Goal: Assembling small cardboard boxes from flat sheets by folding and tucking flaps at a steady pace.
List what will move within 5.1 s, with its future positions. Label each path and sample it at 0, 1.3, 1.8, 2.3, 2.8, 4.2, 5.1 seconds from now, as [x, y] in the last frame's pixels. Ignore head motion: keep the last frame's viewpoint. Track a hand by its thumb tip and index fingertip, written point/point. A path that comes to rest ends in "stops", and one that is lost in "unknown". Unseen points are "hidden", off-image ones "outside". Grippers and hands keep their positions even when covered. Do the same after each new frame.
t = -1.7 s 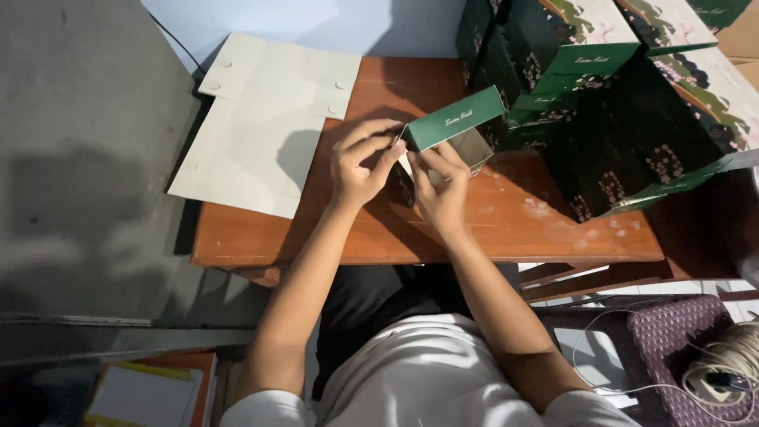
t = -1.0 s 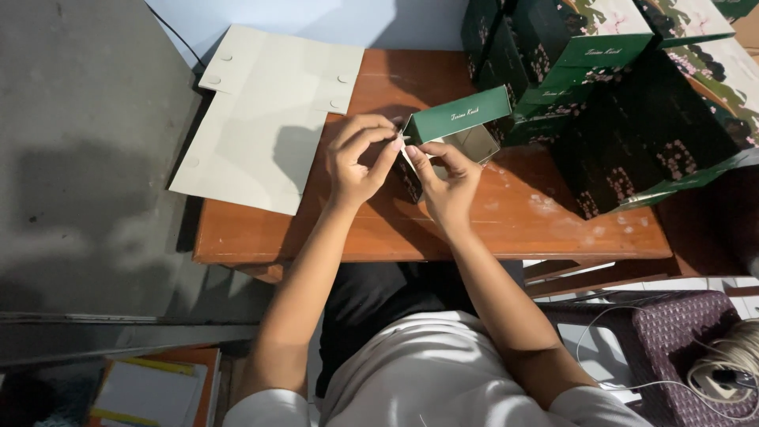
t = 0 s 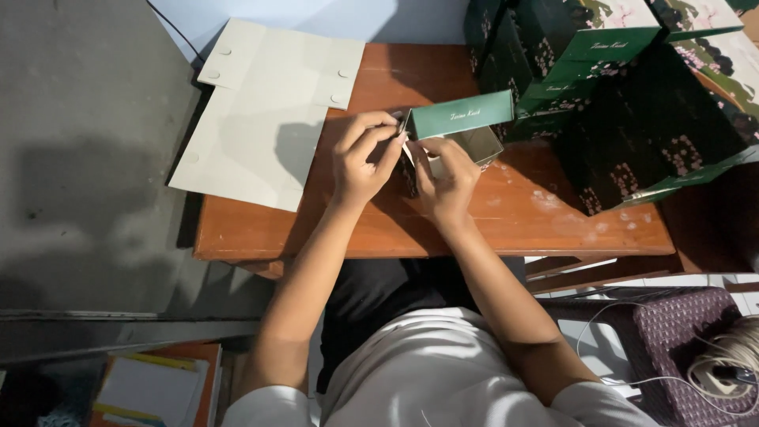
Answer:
green floral cardboard box: [457, 135] [457, 133] [460, 144] [429, 157] [428, 157] [426, 139] [429, 157]
left hand: [403, 130]/[397, 134] [403, 130]/[399, 135] [413, 143]/[394, 127] [375, 120]/[379, 102] [372, 121]/[375, 111] [373, 108]/[371, 112] [357, 141]/[397, 120]
right hand: [409, 141]/[412, 145] [416, 138]/[415, 138] [410, 143]/[406, 145] [460, 160]/[492, 109] [474, 169]/[473, 138] [476, 139]/[467, 100] [463, 142]/[453, 125]

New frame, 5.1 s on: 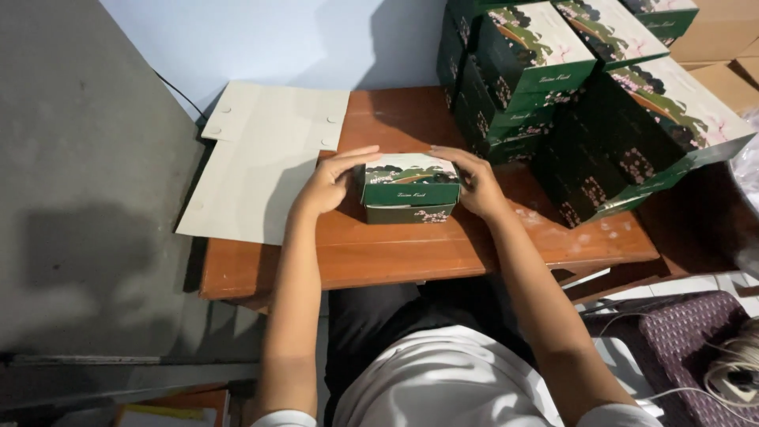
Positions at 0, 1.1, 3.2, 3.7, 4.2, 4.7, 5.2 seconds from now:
green floral cardboard box: [410, 186] [420, 184] hidden hidden hidden outside hidden
flat cardboard box blank: [263, 160] [263, 160] [263, 160] [263, 160] [260, 157] [257, 57] [401, 235]
left hand: [344, 177]/[378, 156] [382, 214]/[382, 146] [371, 166]/[367, 146] [286, 252]/[281, 199] [273, 230]/[273, 212] [200, 97]/[212, 91] [452, 303]/[467, 280]
right hand: [440, 171]/[428, 156] [455, 190]/[438, 162] unknown

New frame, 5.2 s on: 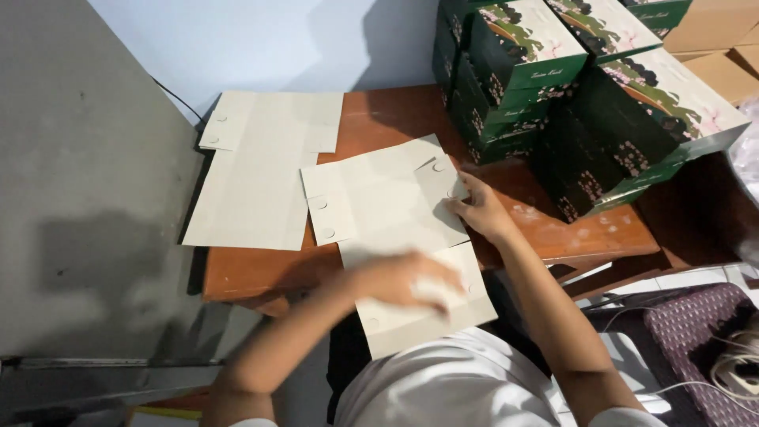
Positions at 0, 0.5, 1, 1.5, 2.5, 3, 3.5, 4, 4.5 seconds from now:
left hand: [445, 305]/[460, 282] [410, 190]/[397, 152] [406, 189]/[391, 140] [402, 186]/[393, 146] [384, 175]/[362, 149] [378, 188]/[366, 158] [380, 201]/[367, 165] [385, 198]/[377, 161] [413, 206]/[415, 186]
right hand: [446, 202]/[452, 172] [413, 160]/[431, 128] [406, 162]/[398, 135] [413, 186]/[408, 142] [414, 170]/[422, 148] [385, 174]/[384, 136] [385, 178]/[385, 140] [439, 204]/[471, 158] [424, 211]/[418, 180]

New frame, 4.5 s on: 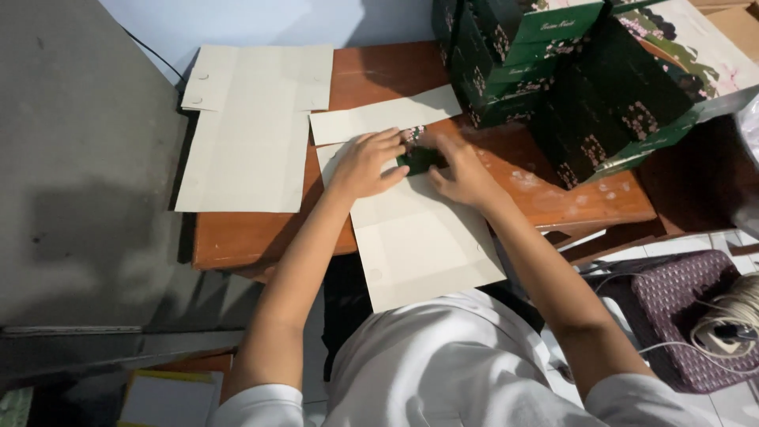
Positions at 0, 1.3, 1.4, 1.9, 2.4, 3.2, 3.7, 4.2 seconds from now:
flat cardboard box blank: [406, 202] [402, 198] [402, 197] [407, 199] [405, 200] [404, 195] [396, 179] [386, 168]
left hand: [410, 171]/[412, 150] [371, 183]/[311, 162] [369, 184]/[312, 159] [394, 192]/[376, 160] [389, 209]/[379, 166] [365, 179]/[342, 136] [411, 172]/[405, 140] [417, 177]/[415, 159]
right hand: [421, 176]/[415, 143] [412, 169]/[453, 106] [429, 154]/[459, 103] [416, 155]/[405, 136] [383, 158]/[378, 118] [437, 198]/[470, 163] [431, 181]/[434, 154] [408, 199]/[423, 139]

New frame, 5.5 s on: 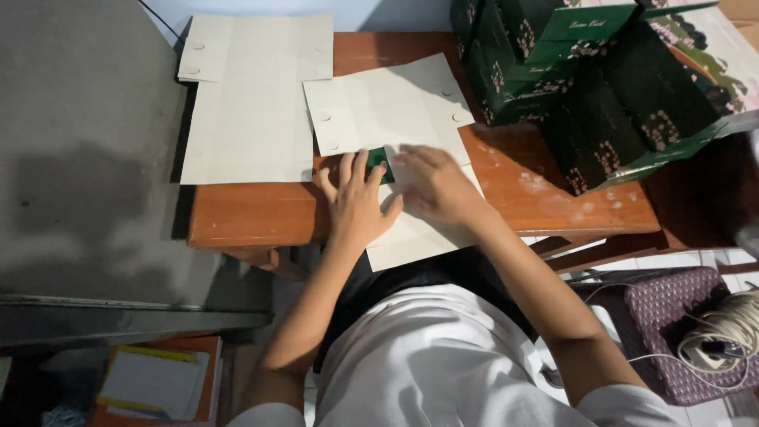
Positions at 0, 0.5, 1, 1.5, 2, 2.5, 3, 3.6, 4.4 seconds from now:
left hand: [400, 197]/[382, 170] [396, 230]/[382, 195] [363, 185]/[369, 146] [433, 201]/[452, 168] [437, 203]/[444, 177] [436, 204]/[449, 174] [402, 226]/[382, 184] [398, 239]/[360, 197] [416, 238]/[391, 194]
right hand: [411, 192]/[397, 157] [401, 193]/[395, 149] [443, 205]/[481, 173] [444, 217]/[439, 188] [437, 222]/[460, 160] [459, 259]/[483, 201] [471, 189]/[499, 147] [476, 186]/[473, 178] [441, 196]/[468, 171]

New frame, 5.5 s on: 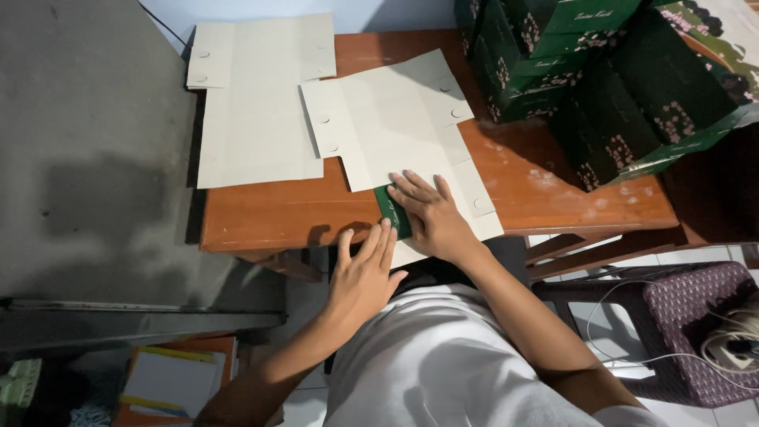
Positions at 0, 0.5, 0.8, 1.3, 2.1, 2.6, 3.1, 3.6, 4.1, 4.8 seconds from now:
flat cardboard box blank: [398, 152] [404, 157] [412, 164] [383, 98] [381, 103] [390, 104] [395, 101] stops
left hand: [409, 273]/[396, 230] [368, 180]/[346, 180] [339, 123]/[321, 117] [323, 76]/[286, 63] [444, 184]/[457, 166] [435, 191]/[432, 180] [435, 190]/[434, 180] [375, 208]/[377, 170] [387, 182]/[377, 170] [396, 189]/[397, 170]
right hand: [415, 217]/[388, 192] [420, 228]/[391, 196] [426, 241]/[398, 208] [436, 171]/[486, 139] [451, 194]/[450, 174] [454, 198]/[459, 147] [457, 212]/[460, 171] [446, 173]/[456, 133] [459, 169]/[469, 146] [457, 164]/[467, 145]

